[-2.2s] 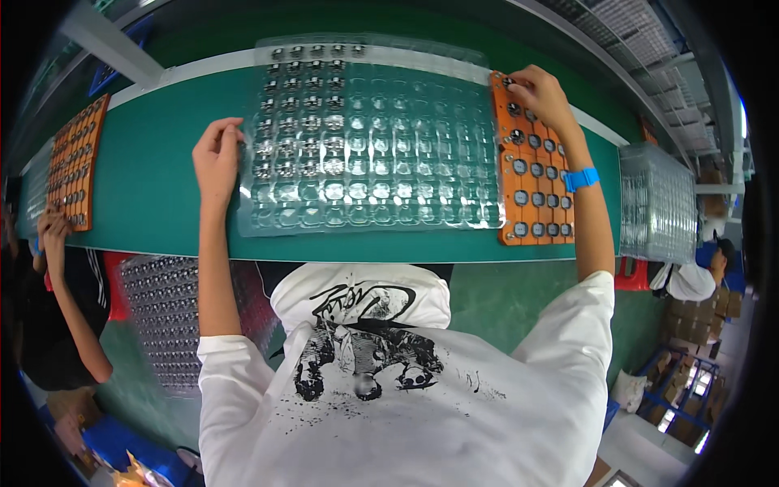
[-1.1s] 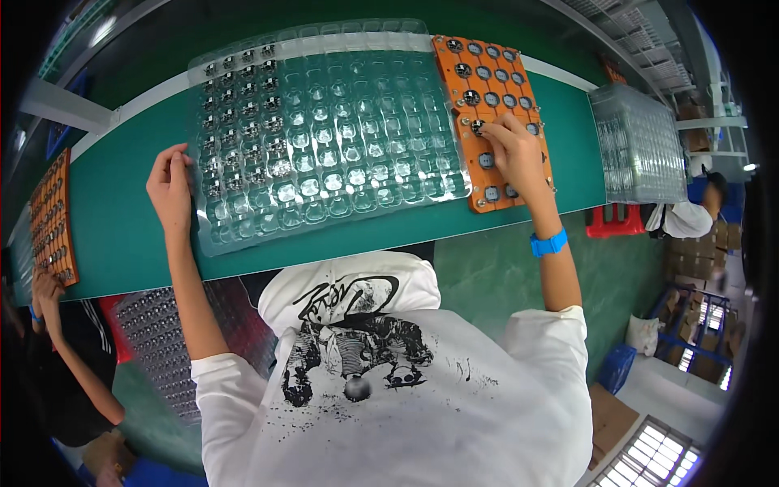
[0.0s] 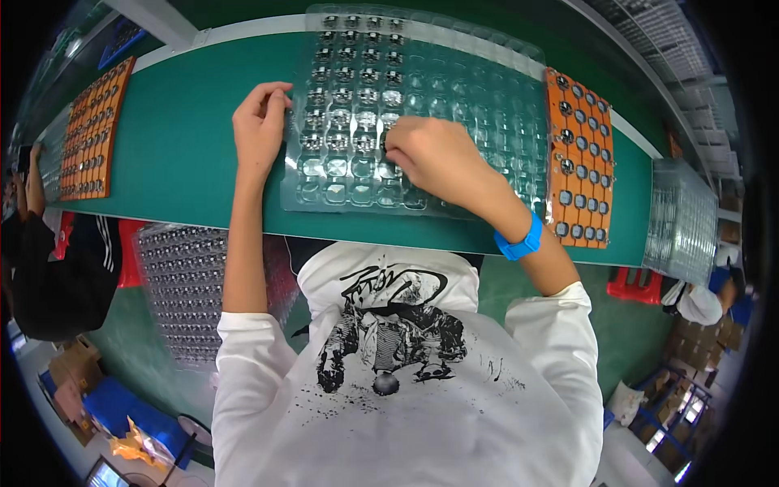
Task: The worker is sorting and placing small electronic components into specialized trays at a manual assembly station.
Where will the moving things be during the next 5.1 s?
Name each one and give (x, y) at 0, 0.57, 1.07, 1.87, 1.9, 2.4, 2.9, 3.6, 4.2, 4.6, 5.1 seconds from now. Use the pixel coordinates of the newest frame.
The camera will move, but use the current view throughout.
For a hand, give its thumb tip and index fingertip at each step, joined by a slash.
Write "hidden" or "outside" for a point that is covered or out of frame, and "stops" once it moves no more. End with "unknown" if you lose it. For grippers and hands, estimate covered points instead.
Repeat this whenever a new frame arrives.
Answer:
small round metal component: (388, 147) (561, 195) stops
small round metal component: hidden hidden (573, 195) (559, 226) (557, 225) (557, 226) hidden hidden hidden (557, 225) (557, 225)
small round metal component: hidden hidden hidden hidden hidden hidden hidden hidden (373, 65) (582, 76) (572, 86)
left hand: (280, 91)/(289, 86) (261, 93)/(271, 86) (270, 95)/(280, 91) (258, 94)/(267, 88) (257, 94)/(266, 87) (260, 94)/(268, 88) (272, 97)/(281, 91) (276, 95)/(285, 90) (270, 96)/(280, 91) (264, 95)/(274, 89) (258, 97)/(268, 90)
right hand: (393, 157)/(396, 149) (569, 204)/(568, 198) (569, 194)/(573, 180) (572, 233)/(570, 224) (569, 242)/(568, 233) (565, 239)/(563, 230) (497, 168)/(495, 147) (399, 69)/(399, 64) (385, 81)/(391, 79) (585, 77)/(585, 75) (577, 89)/(574, 82)

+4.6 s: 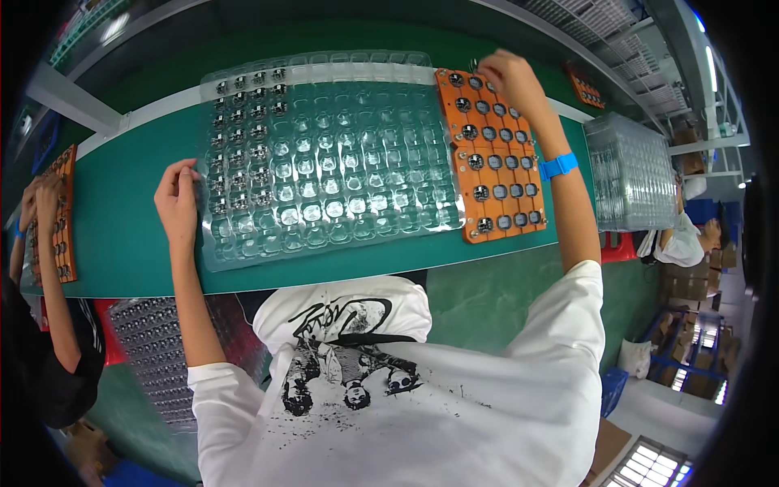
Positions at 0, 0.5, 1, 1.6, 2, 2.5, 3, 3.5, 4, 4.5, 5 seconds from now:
small round metal component: hidden hidden hidden hidden (266, 106) (273, 89) (483, 37) (506, 86) stops
small round metal component: hidden hidden hidden hidden hidden hidden hidden hidden (519, 85) (515, 110) (508, 108)
right hand: (483, 67)/(483, 65) (481, 81)/(477, 76) (498, 76)/(494, 73) (490, 58)/(498, 48) (275, 112)/(276, 107) (280, 95)/(285, 91) (490, 42)/(490, 38) (513, 89)/(510, 84) (527, 90)/(523, 85) (520, 113)/(517, 110) (313, 70)/(311, 63)

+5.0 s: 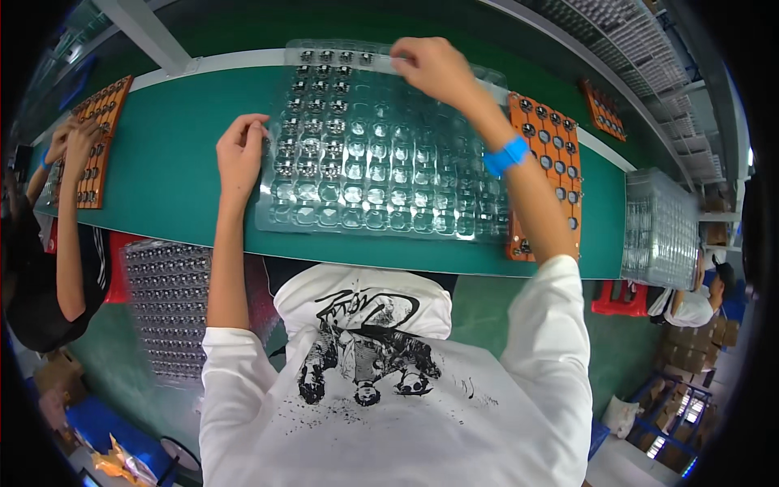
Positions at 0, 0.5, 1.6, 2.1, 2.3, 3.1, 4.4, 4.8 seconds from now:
small round metal component: (365, 57) (348, 53) (544, 134) stops
small round metal component: hidden hidden hidden hidden hidden (549, 128) (558, 144) (558, 144)
right hand: (405, 65)/(402, 57) (357, 53)/(359, 52) (554, 141)/(551, 134) (554, 141)/(551, 136) (555, 140)/(551, 135) (556, 136)/(554, 129) (369, 75)/(367, 64) (352, 70)/(355, 70)

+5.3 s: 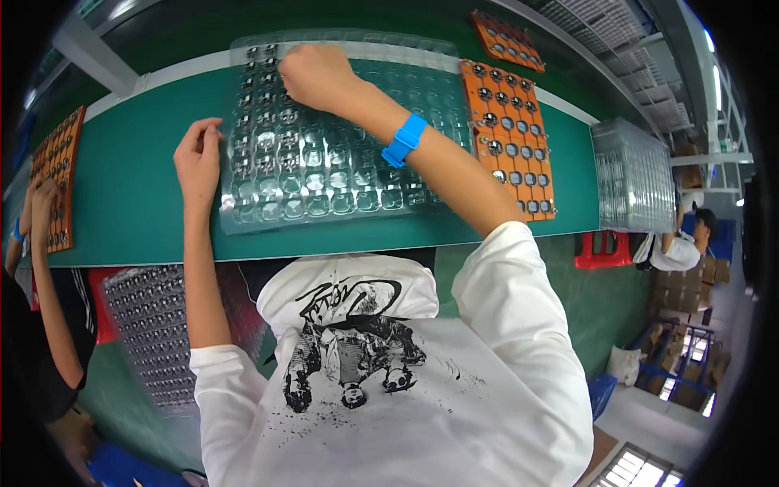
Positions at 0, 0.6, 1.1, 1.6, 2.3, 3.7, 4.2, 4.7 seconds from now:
small orange twelve-slot fixture: (508, 43) (508, 43) (508, 43) (508, 43) (508, 43) (446, 19) (446, 21) (435, 5)
small round metal component: (282, 73) (504, 118) (505, 121) hidden hidden hidden hidden hidden
left hand: (212, 125)/(220, 120) (205, 128)/(213, 122) (205, 129)/(212, 122) (225, 128)/(230, 122) (218, 125)/(224, 121) (467, 34)/(463, 35) (452, 21)/(451, 29) (431, 3)/(426, 7)
right hand: (289, 77)/(296, 77) (517, 123)/(514, 116) (516, 127)/(512, 121) (524, 121)/(522, 118) (538, 129)/(535, 122) (521, 131)/(521, 130) (520, 128)/(519, 127) (527, 127)/(526, 123)

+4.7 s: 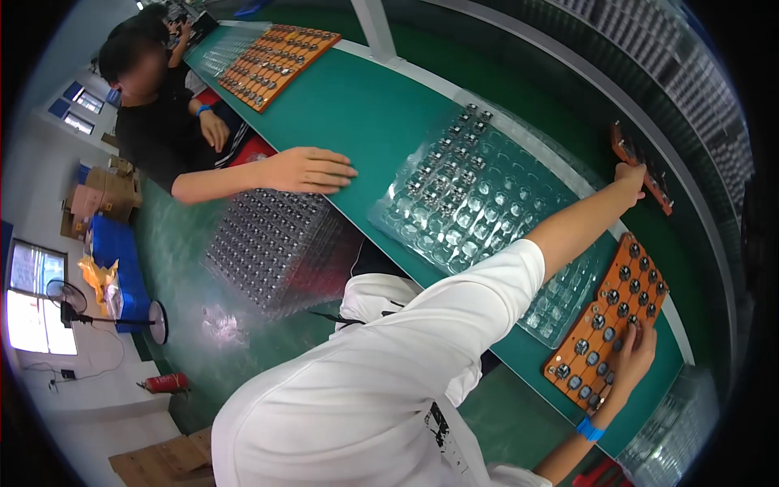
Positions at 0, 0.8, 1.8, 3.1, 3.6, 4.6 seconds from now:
clear plastic component tray: (499, 219) (486, 202) (364, 133) stops
small orange twelve-slot fixture: (641, 168) (623, 93) (538, 163) (545, 250) stops
left hand: (641, 164)/(636, 166) (611, 88)/(604, 78) (514, 160)/(522, 154) (502, 284)/(510, 290) (387, 228)/(396, 220) (268, 235)/(268, 235)
right hand: (637, 326)/(640, 323) (482, 309)/(495, 275) (354, 235)/(364, 203) (499, 344)/(499, 336) (481, 312)/(480, 301) (474, 290)/(472, 281)

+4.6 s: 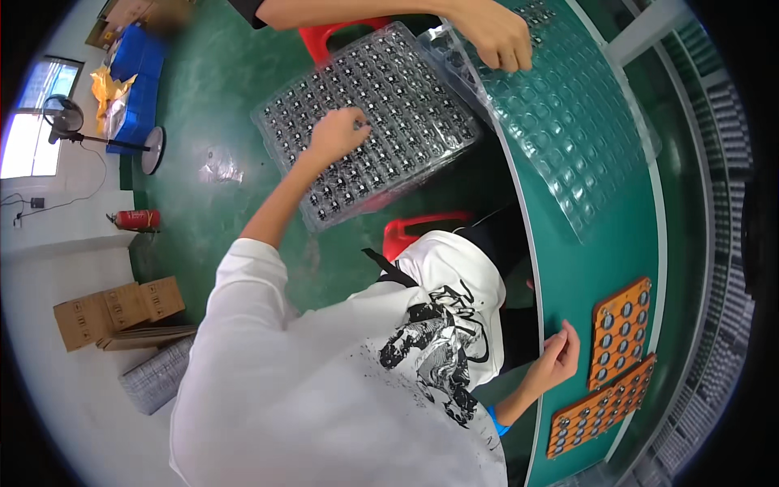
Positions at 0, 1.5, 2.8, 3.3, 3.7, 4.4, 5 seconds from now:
clear plastic component tray: (554, 116) (554, 116) (554, 116) (554, 116) (557, 106) (563, 148) (582, 176)
left hand: (363, 126)/(361, 123) (367, 135)/(362, 133) (441, 199)/(427, 204) (476, 202)/(461, 207) (582, 231)/(590, 208) (553, 258)/(555, 251) (544, 72)/(557, 73)
right hand: (564, 333)/(564, 322) (553, 293)/(551, 283) (553, 289)/(551, 279) (555, 291)/(552, 282) (556, 291)/(553, 282) (546, 296)/(547, 289) (613, 134)/(613, 132)

